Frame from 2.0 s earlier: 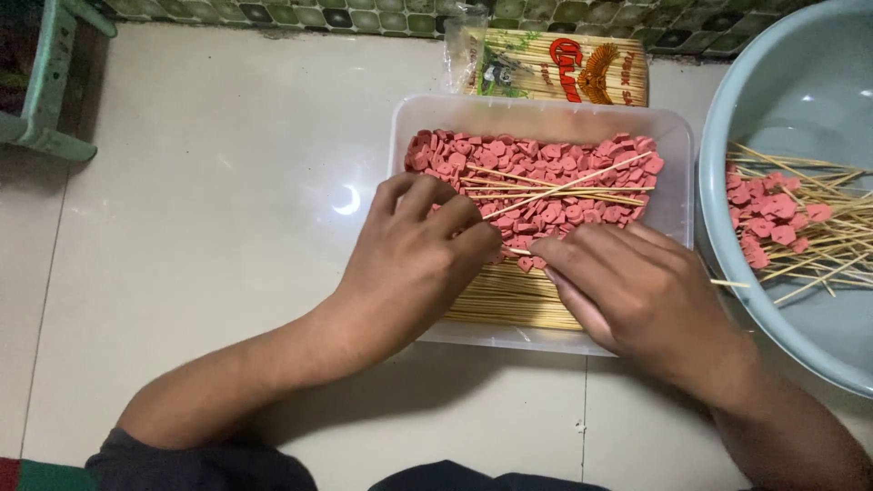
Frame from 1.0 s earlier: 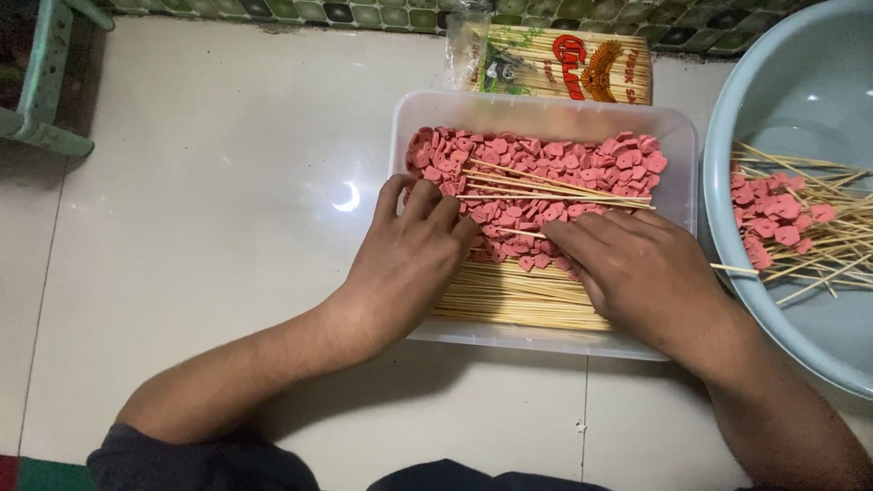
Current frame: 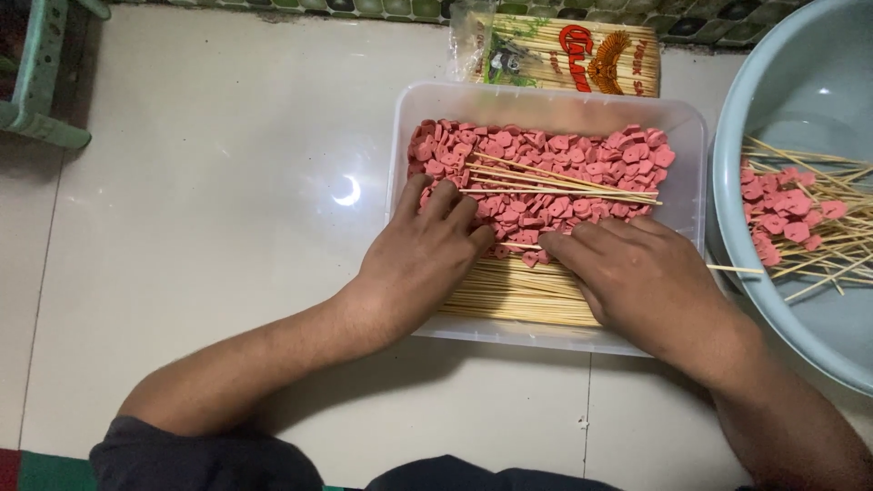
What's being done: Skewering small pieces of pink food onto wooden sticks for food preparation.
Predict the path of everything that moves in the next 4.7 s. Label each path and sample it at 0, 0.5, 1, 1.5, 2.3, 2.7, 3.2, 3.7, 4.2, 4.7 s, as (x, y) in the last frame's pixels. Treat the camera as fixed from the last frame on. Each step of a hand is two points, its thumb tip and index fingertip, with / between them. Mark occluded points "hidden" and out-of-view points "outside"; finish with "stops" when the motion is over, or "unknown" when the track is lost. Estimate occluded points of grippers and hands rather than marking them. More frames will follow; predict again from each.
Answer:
left hand: (456, 252)/(469, 232) (456, 255)/(468, 239) (461, 254)/(472, 235) (462, 256)/(474, 238) (482, 229)/(485, 219) (485, 230)/(488, 219) (485, 231)/(486, 217) (488, 232)/(491, 214) (472, 233)/(486, 221) (475, 241)/(484, 229)
right hand: (573, 278)/(552, 238) (577, 275)/(553, 237) (575, 280)/(556, 239) (580, 279)/(554, 240) (590, 258)/(572, 224) (588, 257)/(572, 223) (595, 251)/(570, 219) (592, 250)/(570, 215) (592, 255)/(570, 226) (596, 255)/(571, 228)

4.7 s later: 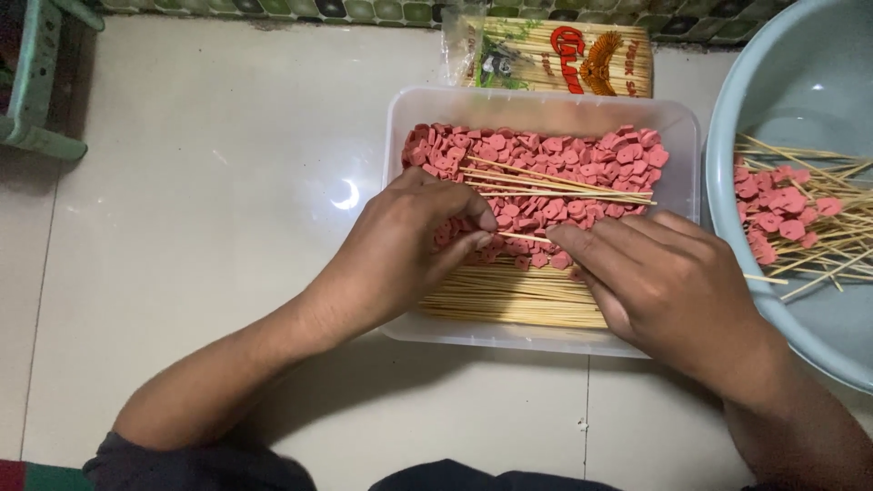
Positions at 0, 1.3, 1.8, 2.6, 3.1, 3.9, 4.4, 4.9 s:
wooden skewer: (641, 256) (602, 215) (581, 202) (560, 197) (555, 197) hidden hidden hidden
small pink food piece: (492, 233) (462, 215) hidden hidden hidden hidden hidden hidden
left hand: (468, 244)/(476, 232) (447, 219)/(449, 218) (447, 187)/(442, 180) (429, 195)/(429, 188) (457, 230)/(448, 225) (458, 270)/(472, 260) (444, 268)/(464, 258) (500, 251)/(482, 243)
right hand: (589, 256)/(563, 229) (599, 221)/(588, 201) (605, 201)/(593, 178) (595, 219)/(575, 186) (597, 236)/(589, 234) (534, 295)/(537, 282) (544, 280)/(546, 275) (547, 265)/(526, 244)

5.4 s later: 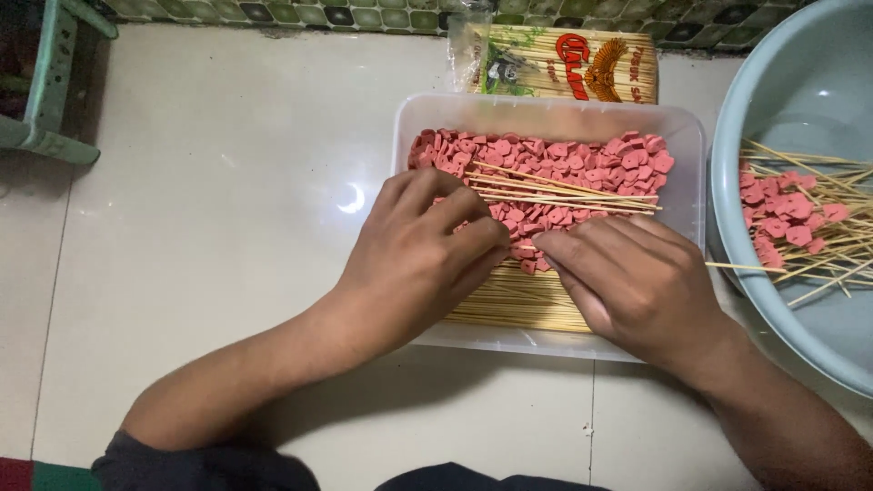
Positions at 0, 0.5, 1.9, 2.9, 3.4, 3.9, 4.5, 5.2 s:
wooden skewer: (647, 259) (655, 258) (652, 262) (651, 264) (634, 255) (579, 202) (551, 198) hidden
left hand: (502, 248)/(491, 240) (464, 241)/(469, 220) (492, 249)/(485, 237) (494, 257)/(495, 245) (491, 259)/(492, 250) (447, 199)/(447, 192) (443, 180)/(432, 174) (465, 216)/(464, 196)
right hand: (564, 258)/(545, 235) (569, 253)/(551, 236) (572, 257)/(550, 233) (567, 265)/(547, 239) (566, 260)/(545, 238) (605, 206)/(589, 195) (553, 245)/(550, 189) (580, 254)/(575, 236)

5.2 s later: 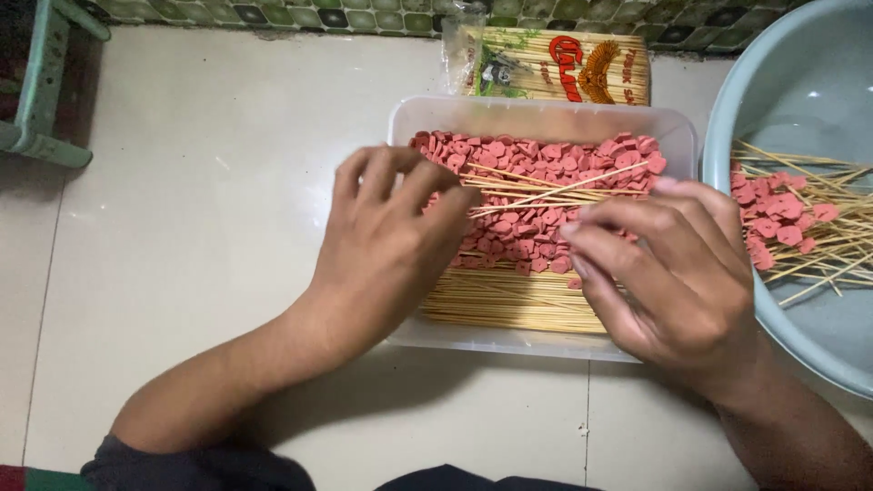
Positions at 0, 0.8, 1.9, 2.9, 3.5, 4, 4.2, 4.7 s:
wooden skewer: hidden hidden (587, 285) (646, 261) (655, 267) (650, 271) stops
small pink food piece: hidden hidden hidden hidden hidden (496, 237) (498, 239) (514, 247)
left hand: (462, 214)/(461, 195) (457, 279)/(465, 262) (477, 260)/(475, 247) (459, 274)/(472, 254) (473, 264)/(483, 243) (487, 248)/(501, 234) (486, 250)/(500, 235) (490, 245)/(505, 221)
right hand: (577, 253)/(572, 235) (540, 298)/(543, 289) (525, 276)/(513, 254) (570, 246)/(556, 223) (582, 266)/(565, 233) (588, 270)/(567, 240) (583, 272)/(564, 243) (580, 270)/(558, 238)

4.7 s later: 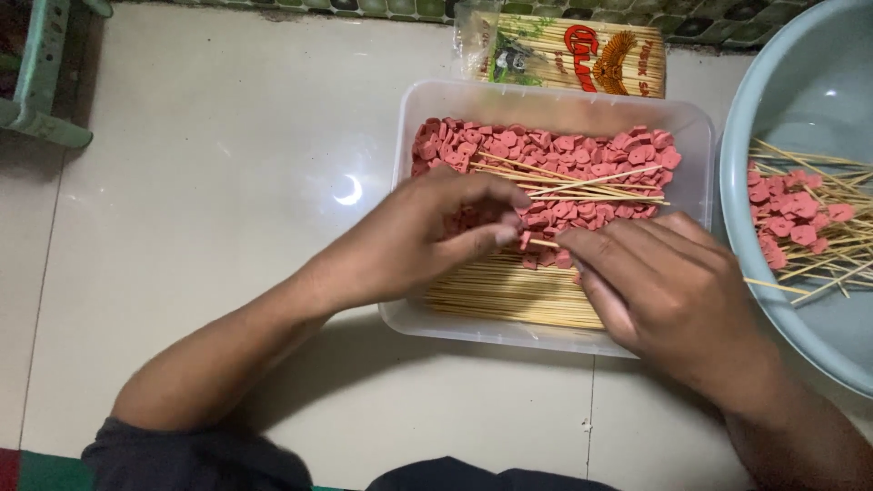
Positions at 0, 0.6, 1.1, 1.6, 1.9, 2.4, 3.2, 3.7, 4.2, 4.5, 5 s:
wooden skewer: (662, 266) (643, 241) (575, 202) hidden hidden hidden hidden hidden hidden hidden hidden
bunch of skewers with pink pieces: (567, 184) (567, 184) (567, 184) (567, 184) (565, 193) (565, 193) (569, 211) (573, 211) (639, 232) (764, 267) outside
small pink food piece: (525, 240) (509, 233) hidden hidden hidden hidden hidden hidden hidden hidden hidden
left hand: (502, 237)/(518, 213) (491, 242)/(487, 230) (460, 175)/(456, 165) (466, 195)/(467, 182) (480, 241)/(496, 208) (477, 235)/(479, 206) (500, 200)/(497, 178) (497, 200)/(501, 187) (531, 220)/(537, 200) (609, 228)/(614, 212) (718, 249)/(722, 232)
right hand: (592, 265)/(572, 232) (599, 243)/(577, 226) (593, 223)/(577, 186) (576, 238)/(563, 190) (575, 240)/(561, 197) (577, 237)/(562, 188) (575, 233)/(554, 188) (575, 216)/(552, 192) (630, 236)/(610, 206) (714, 261)/(695, 219) (836, 282)/(845, 253)

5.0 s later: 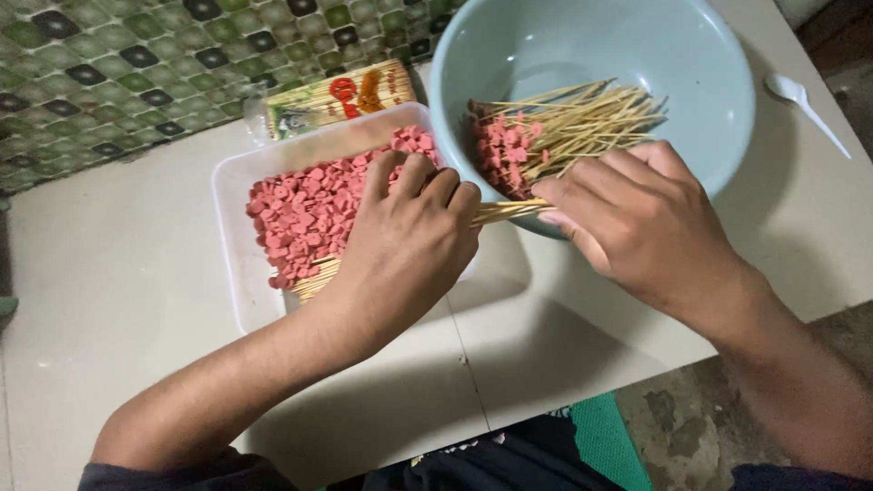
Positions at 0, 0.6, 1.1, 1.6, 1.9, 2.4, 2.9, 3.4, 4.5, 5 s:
bunch of skewers with pink pieces: (525, 207) (581, 203) (576, 192) (569, 193) (567, 198) (567, 200) (575, 186) stops
left hand: (464, 216)/(458, 203) (519, 214)/(513, 194) (519, 220)/(526, 173) (501, 221)/(496, 204) (524, 231)/(498, 196) (529, 256)/(480, 198) (533, 256)/(490, 168) (423, 249)/(400, 177) (337, 346)/(339, 298) (335, 333)/(342, 302)
right hand: (554, 208)/(542, 186) (613, 205)/(600, 187) (610, 191)/(594, 176) (611, 191)/(584, 172) (609, 194)/(581, 174) (590, 212)/(588, 160) (577, 209)/(579, 164) (498, 225)/(483, 184) (413, 326)/(402, 306) (409, 312)/(412, 302)

